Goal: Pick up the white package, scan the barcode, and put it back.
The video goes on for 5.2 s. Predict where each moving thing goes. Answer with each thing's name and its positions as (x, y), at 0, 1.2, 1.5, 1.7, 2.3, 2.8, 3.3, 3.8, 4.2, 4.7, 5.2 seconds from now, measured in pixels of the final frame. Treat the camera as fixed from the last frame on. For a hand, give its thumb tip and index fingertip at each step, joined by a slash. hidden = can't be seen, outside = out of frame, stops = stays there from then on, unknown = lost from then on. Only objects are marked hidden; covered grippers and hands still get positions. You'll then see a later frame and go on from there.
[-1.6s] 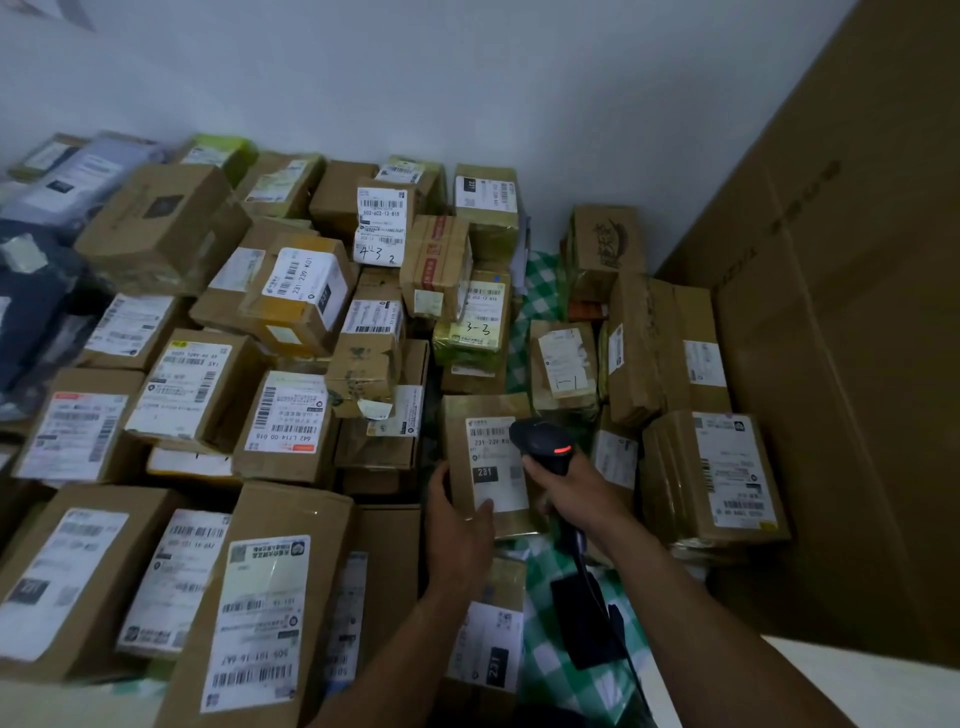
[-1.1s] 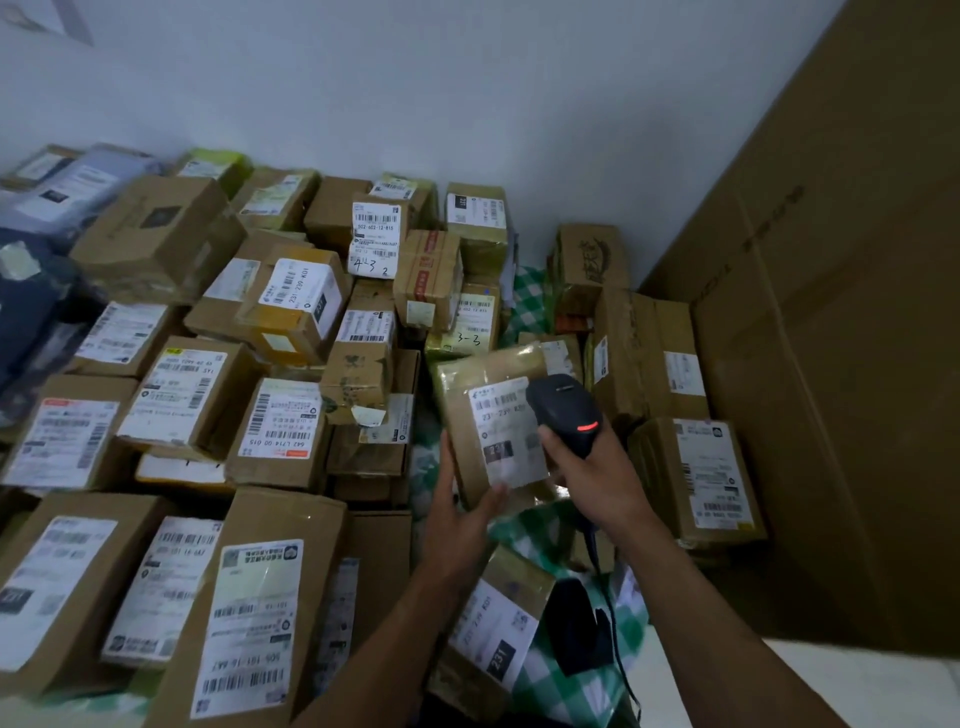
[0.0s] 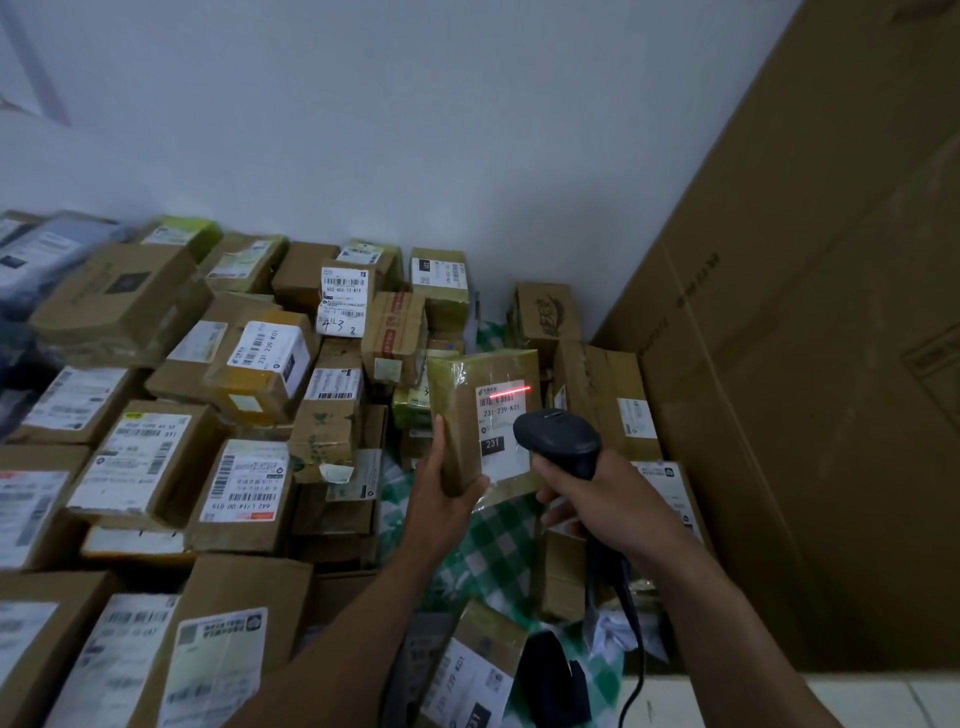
black barcode scanner: (559, 441) (605, 431) (597, 440) (590, 477) (559, 554) (555, 564) (565, 502) (562, 491) (538, 505) (536, 511) (583, 511)
square cardboard box with 231 label: (489, 423) (522, 400) stops
small taped cardboard box: (471, 675) (471, 675) (471, 675) (471, 675) (476, 663) (470, 634) (486, 515) (477, 458) (476, 472) (471, 481) (491, 567)
left hand: (494, 478)/(436, 414) (500, 403)/(476, 397) (506, 413)/(487, 406) (500, 528)/(481, 506) (487, 630)/(460, 587) (489, 649)/(457, 585) (498, 563)/(442, 479) (471, 509)/(449, 433) (468, 496)/(459, 436) (466, 502)/(456, 439) (481, 567)/(480, 521)
right hand: (534, 458)/(534, 451) (583, 438)/(584, 444) (572, 450)/(577, 448) (564, 489)/(565, 485) (533, 569)/(539, 562) (532, 581)/(537, 569) (538, 520)/(548, 495) (539, 521)/(547, 476) (519, 537)/(526, 486) (514, 541)/(522, 485) (556, 535)/(558, 528)

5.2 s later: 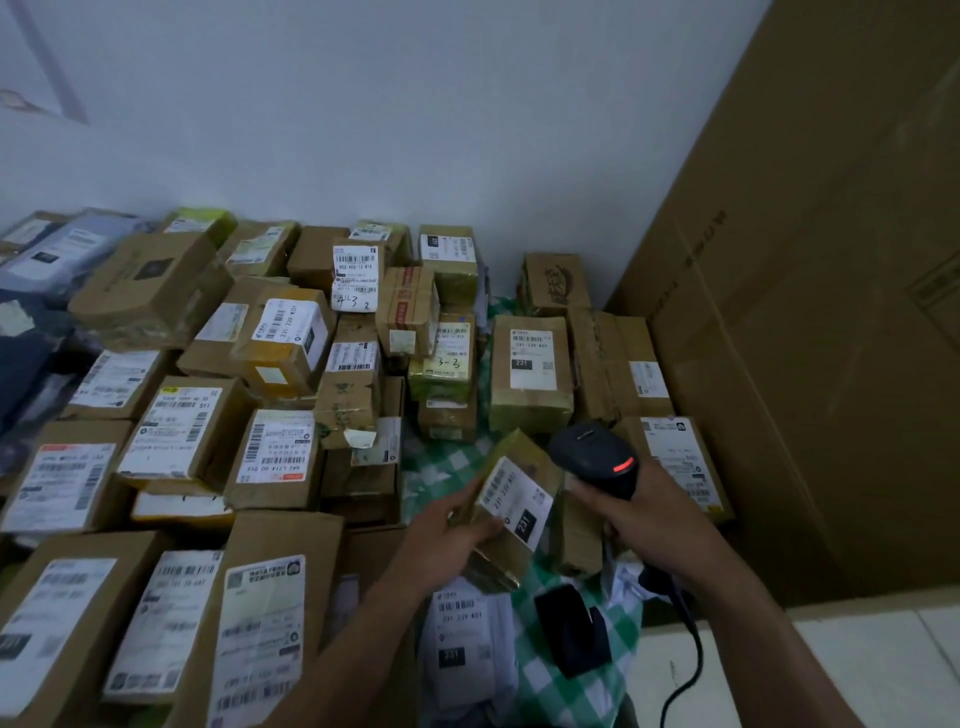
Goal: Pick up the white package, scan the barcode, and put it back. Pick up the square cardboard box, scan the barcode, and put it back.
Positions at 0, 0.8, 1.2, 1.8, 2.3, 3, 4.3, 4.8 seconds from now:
black barcode scanner: (595, 458) (602, 496) (575, 514) (579, 529) (602, 472) (607, 444) (547, 463) (623, 466)
small taped cardboard box: (509, 507) (542, 484) (540, 484) (540, 484) (540, 484) (540, 484) (540, 484) hidden
white plastic package: (466, 645) (466, 645) (482, 640) (512, 614) (524, 522) (499, 464) (470, 459) (548, 504)
left hand: (501, 518)/(498, 477) (539, 514)/(531, 486) (496, 587)/(485, 559) (493, 550)/(495, 553) (500, 456)/(475, 427) (474, 448)/(456, 404) (457, 450)/(430, 415) (526, 479)/(496, 452)
right hand: (570, 481)/(572, 475) (583, 519)/(584, 504) (557, 536)/(560, 526) (556, 550)/(561, 531) (563, 510)/(575, 478) (577, 466)/(582, 460) (525, 484)/(521, 461) (599, 483)/(597, 472)

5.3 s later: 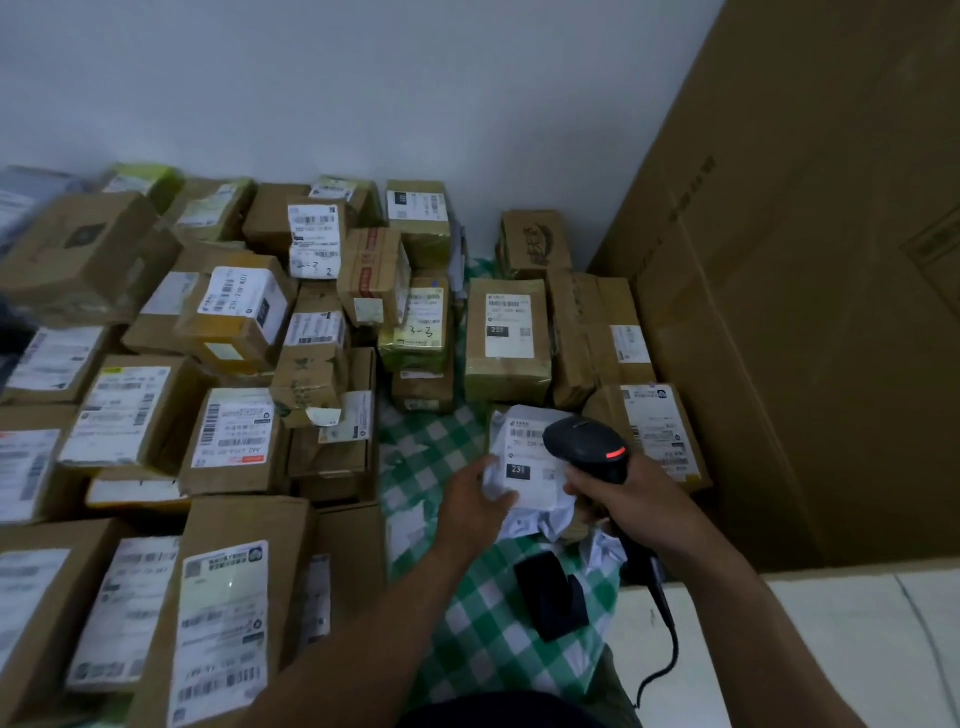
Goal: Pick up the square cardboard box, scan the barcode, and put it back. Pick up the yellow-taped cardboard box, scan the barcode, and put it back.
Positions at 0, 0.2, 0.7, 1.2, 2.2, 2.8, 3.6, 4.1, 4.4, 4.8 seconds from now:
black barcode scanner: (590, 449) (563, 431) (507, 323) (501, 322) (556, 369) (554, 394) (581, 378) (675, 346) (681, 351) (637, 349)
red-taped cardboard box marked 2-3: (374, 276) (374, 276) (368, 262) (386, 253) (485, 365) (479, 373) (495, 357) (616, 291) (631, 293) (631, 293)
left hand: (509, 496)/(495, 468) (515, 476)/(499, 462) (417, 284)/(401, 259) (411, 270)/(380, 229) (485, 399)/(426, 330) (494, 396)/(428, 342) (497, 390)/(442, 333) (614, 294)/(601, 286) (607, 323)/(603, 298) (533, 319)/(528, 301)
right hand: (566, 467)/(564, 470) (543, 449)/(540, 444) (486, 340)/(486, 332) (480, 342)/(480, 323) (523, 391)/(539, 360) (525, 411)/(527, 398) (547, 389)/(549, 402) (641, 357)/(642, 367) (650, 361)/(648, 374) (608, 357)/(612, 366)

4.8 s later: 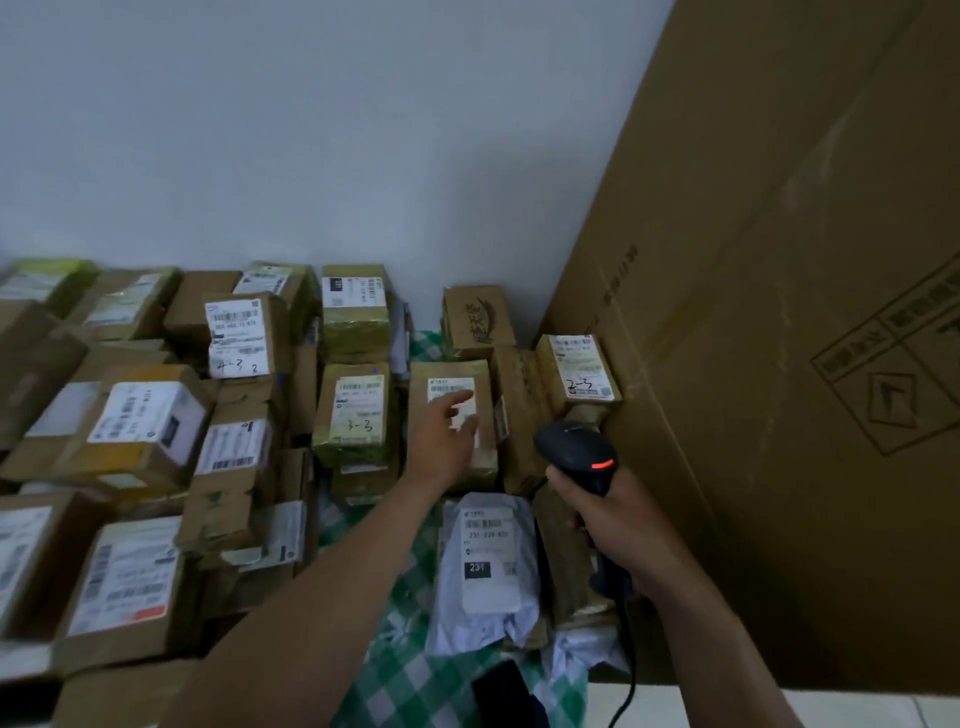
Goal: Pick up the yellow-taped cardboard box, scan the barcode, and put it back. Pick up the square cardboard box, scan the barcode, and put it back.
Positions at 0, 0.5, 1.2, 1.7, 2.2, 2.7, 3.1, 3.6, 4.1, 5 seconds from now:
black barcode scanner: (578, 455) (480, 462) (475, 465) (485, 430) (498, 453) (469, 482) (457, 485) (458, 485) (580, 463) (470, 467)
yellow-taped cardboard box marked 3-3: (355, 414) (355, 413) (364, 416) (375, 397) (414, 459) (372, 442) (371, 440) (372, 440) (482, 394) (503, 383)
plain brown box with white label: (363, 480) (363, 480) (363, 480) (363, 480) (363, 480) (363, 480) (363, 480) (363, 480) (363, 480) (356, 442)
left hand: (474, 414)/(469, 393) (363, 433)/(313, 416) (376, 441)/(333, 422) (393, 440)/(335, 411) (434, 515)/(355, 462) (409, 480)/(305, 428) (399, 482)/(307, 433) (401, 484)/(311, 432) (493, 427)/(451, 377) (384, 475)/(364, 458)
right hand: (548, 466)/(555, 471) (456, 482)/(463, 475) (452, 486)/(456, 490) (456, 449)/(461, 435) (468, 476)/(469, 456) (438, 502)/(442, 490) (424, 512)/(432, 501) (426, 511)/(430, 488) (547, 480)/(551, 463) (444, 489)/(453, 463)

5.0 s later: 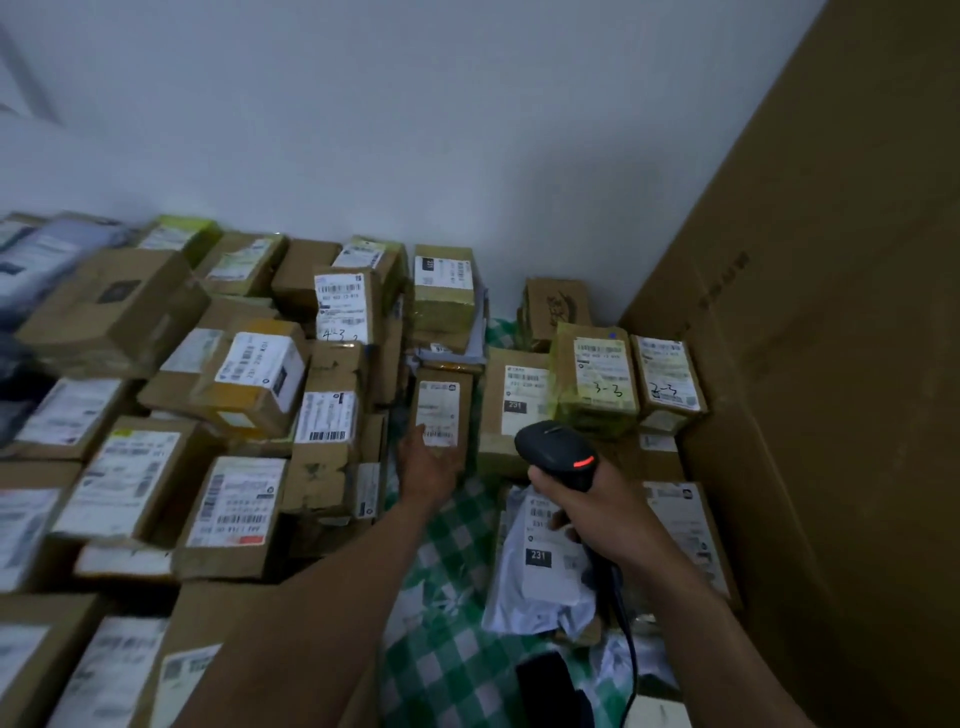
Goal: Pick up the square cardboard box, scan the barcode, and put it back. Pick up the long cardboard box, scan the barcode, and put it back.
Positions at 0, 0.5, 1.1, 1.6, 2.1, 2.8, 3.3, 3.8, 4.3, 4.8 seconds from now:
black barcode scanner: (558, 453) (536, 450) (542, 456) (588, 455) (605, 474) (573, 488) (564, 489) (582, 470) (611, 351) (605, 352)
plain brown box with white label: (439, 416) (445, 420) (438, 405) (484, 434) (489, 481) (457, 384) (466, 387) (471, 375) (538, 239) (562, 280)
left hand: (459, 451)/(441, 433) (472, 469)/(416, 443) (450, 467)/(406, 418) (501, 509)/(425, 445) (461, 488)/(397, 421) (454, 393)/(381, 328) (464, 391)/(396, 320) (467, 380)/(405, 316) (533, 244)/(495, 201) (565, 303)/(540, 263)
right hand: (532, 471)/(539, 448) (514, 461)/(521, 443) (519, 469)/(526, 457) (543, 470)/(567, 444) (550, 521)/(569, 462) (545, 514)/(553, 482) (536, 519)/(545, 477) (554, 495)/(560, 469) (583, 356)/(584, 350) (584, 360)/(584, 351)

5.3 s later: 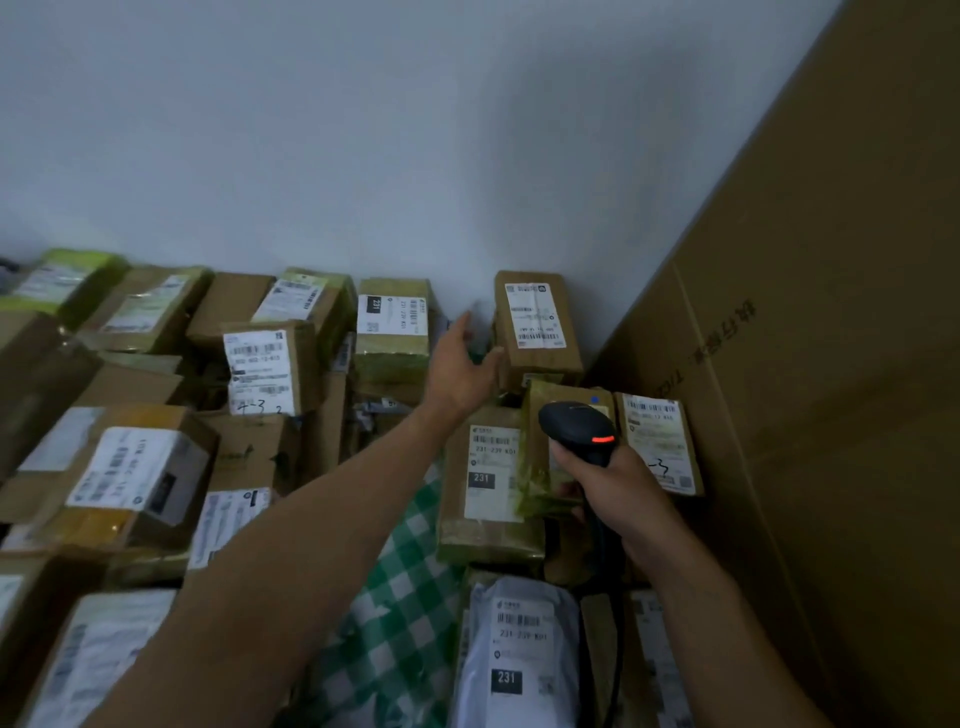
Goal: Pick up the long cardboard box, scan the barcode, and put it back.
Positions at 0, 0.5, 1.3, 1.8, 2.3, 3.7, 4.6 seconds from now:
black barcode scanner: (579, 431) (567, 436) (563, 435) (554, 517) (537, 657) (789, 692) (582, 553)
long tape-wrapped cardboard box: (394, 329) (393, 330) (410, 346) (450, 496) (380, 538) (650, 648) (763, 715)
left hand: (505, 350)/(470, 311) (394, 345)/(371, 311) (423, 391)/(383, 335) (415, 528)/(396, 451) (348, 547)/(348, 453) (634, 672)/(587, 573) (473, 503)/(454, 475)
right hand: (553, 444)/(556, 437) (532, 445)/(566, 427) (525, 445)/(560, 422) (501, 551)/(514, 519) (490, 705)/(509, 620) (711, 698)/(730, 649) (538, 583)/(557, 533)

